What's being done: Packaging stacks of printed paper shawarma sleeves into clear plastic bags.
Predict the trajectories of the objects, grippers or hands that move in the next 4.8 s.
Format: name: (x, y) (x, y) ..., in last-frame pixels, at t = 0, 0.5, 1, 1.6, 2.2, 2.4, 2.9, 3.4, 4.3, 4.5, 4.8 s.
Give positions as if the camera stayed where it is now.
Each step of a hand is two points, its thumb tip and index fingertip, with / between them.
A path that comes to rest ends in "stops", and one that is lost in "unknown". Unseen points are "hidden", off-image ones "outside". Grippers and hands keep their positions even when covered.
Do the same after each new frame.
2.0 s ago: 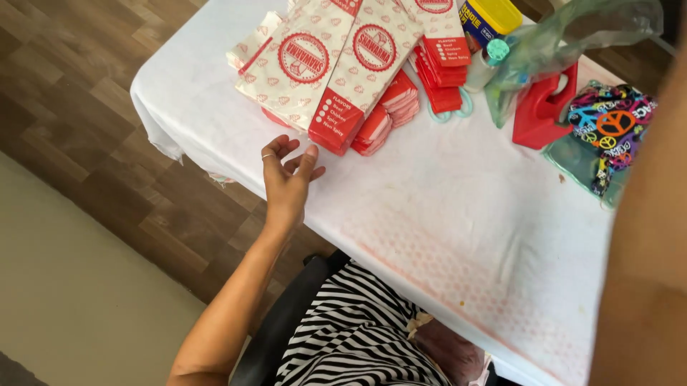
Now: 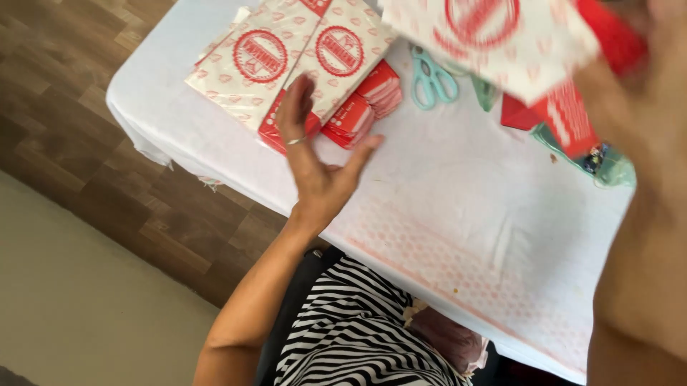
stack of red and white shawarma sleeves: hidden (478, 214) (491, 227) (521, 234) (522, 248) (523, 245) (515, 246) (505, 240) (504, 244) (517, 245) (512, 247)
left hand: (378, 135)/(291, 78) (422, 213)/(431, 174) (447, 245)/(454, 159) (469, 253)/(471, 180) (474, 256)/(469, 174) (480, 254)/(479, 179) (466, 257)/(463, 173) (449, 252)/(446, 174) (437, 237)/(431, 182) (459, 223)/(453, 181) (452, 215)/(449, 180)

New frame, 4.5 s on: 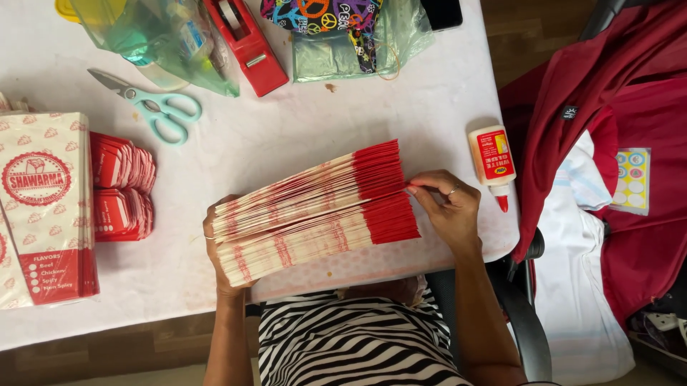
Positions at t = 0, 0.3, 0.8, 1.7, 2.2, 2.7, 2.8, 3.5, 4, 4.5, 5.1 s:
left hand: (265, 224)/(224, 198) (250, 225)/(219, 200) (258, 228)/(218, 200) (277, 228)/(218, 196) (283, 233)/(220, 197) (283, 247)/(225, 200) (282, 248)/(231, 201) (272, 236)/(235, 220) (277, 249)/(238, 214) (273, 248)/(233, 208) (273, 230)/(224, 198)
right hand: (409, 184)/(411, 182) (413, 190)/(408, 188) (412, 191)/(410, 193) (425, 194)/(414, 173) (490, 230)/(445, 159) (443, 186)/(410, 130) (442, 187)/(399, 134) (398, 159)/(396, 156) (401, 164)/(394, 160) (433, 184)/(405, 130) (385, 246)/(372, 161)

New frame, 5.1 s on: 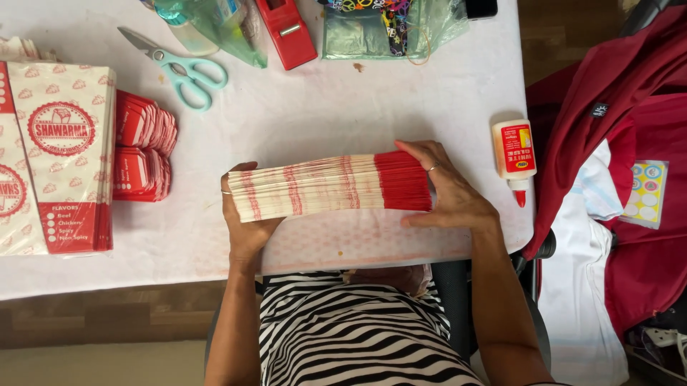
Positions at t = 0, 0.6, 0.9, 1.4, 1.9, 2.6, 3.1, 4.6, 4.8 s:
stack of red and white shawarma sleeves: (330, 186) (327, 192) (321, 194) (323, 197) (312, 198) (373, 122) (378, 120) (364, 136) (361, 142)
left hand: (292, 203)/(247, 166) (288, 211)/(259, 180) (285, 211)/(258, 180) (293, 209)/(257, 176) (364, 211)/(371, 164) (361, 160)/(346, 138) (371, 166)/(338, 121) (355, 167)/(349, 150) (366, 169)/(358, 155)
right hand: (402, 229)/(398, 143) (365, 232)/(401, 138) (354, 239)/(380, 139) (374, 208)/(368, 167) (384, 189)/(383, 189) (355, 171)/(363, 145) (361, 174)/(381, 118) (392, 160)/(419, 127) (375, 186)/(378, 166)

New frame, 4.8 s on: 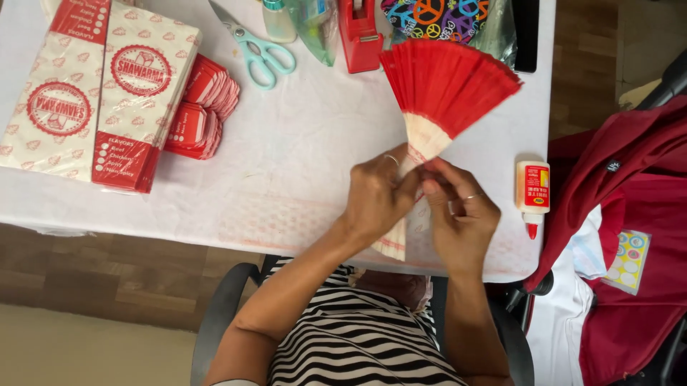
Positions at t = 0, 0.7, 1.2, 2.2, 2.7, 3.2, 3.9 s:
stack of red and white shawarma sleeves: (424, 139) (436, 150) (429, 147) (431, 149) (436, 136) (424, 139) (437, 129)
left hand: (419, 165)/(416, 151) (425, 199)/(424, 154) (413, 188)/(423, 153) (413, 182)/(421, 169) (398, 164)/(407, 141) (401, 158)/(410, 139) (415, 174)/(406, 127)
right hand: (428, 180)/(436, 163) (426, 185)/(441, 163) (425, 179)/(442, 159) (417, 181)/(439, 158) (472, 165)/(474, 149) (444, 157)/(451, 140) (401, 204)/(431, 135)

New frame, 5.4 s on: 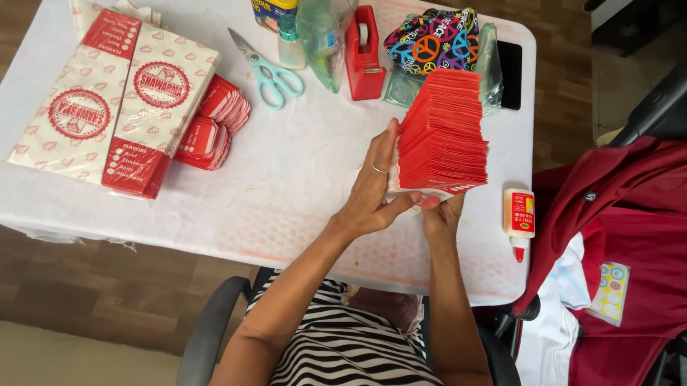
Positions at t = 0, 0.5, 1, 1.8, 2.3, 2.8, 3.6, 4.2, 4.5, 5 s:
stack of red and white shawarma sleeves: (438, 145) (437, 140) (437, 143) (399, 193) (371, 230) (368, 237) (405, 165) (409, 146) (429, 150) (442, 198)
left hand: (421, 187)/(399, 121) (414, 177)/(388, 123) (412, 176)/(396, 126) (389, 195)/(388, 185) (377, 180)/(370, 166) (373, 173)/(359, 164) (363, 174)/(376, 160) (375, 174)/(374, 139) (400, 181)/(398, 153) (423, 207)/(418, 200)
right hand: (422, 195)/(422, 167) (433, 177)/(438, 148) (427, 174)/(462, 151) (409, 197)/(418, 187) (379, 229)/(385, 221) (378, 234)/(383, 227) (410, 190)/(421, 189) (396, 181)/(404, 170) (414, 178)/(425, 167) (455, 203)/(453, 194)

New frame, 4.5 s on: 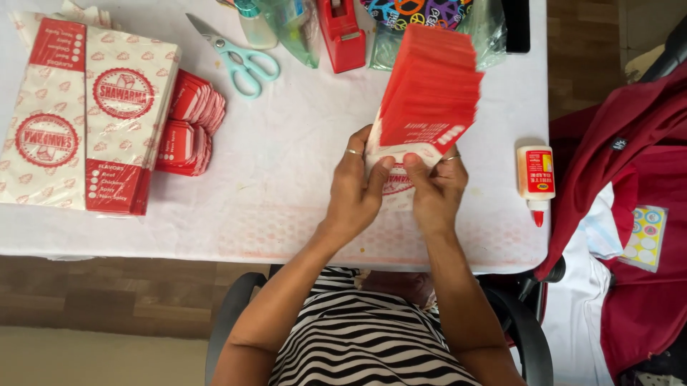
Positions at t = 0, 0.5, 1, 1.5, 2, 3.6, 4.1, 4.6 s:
stack of red and white shawarma sleeves: (419, 120) (442, 170) (457, 202) (448, 204) (448, 206) (455, 199) (455, 202) (512, 215)
colorful peace-sign fabric pouch: (416, 11) (416, 11) (416, 11) (416, 11) (416, 11) (381, 3) (423, 29) (423, 29)
left hand: (390, 161)/(383, 129) (422, 182)/(416, 175) (471, 101)/(471, 75) (432, 35)/(445, 30) (441, 54)/(436, 60) (440, 15)/(443, 13) unknown
right hand: (407, 154)/(418, 139) (455, 176)/(454, 164) (471, 202)/(473, 196) (467, 209)/(466, 198) (468, 209)/(468, 198) (471, 203)/(470, 192) (471, 204)/(471, 193) (523, 228)/(537, 230)

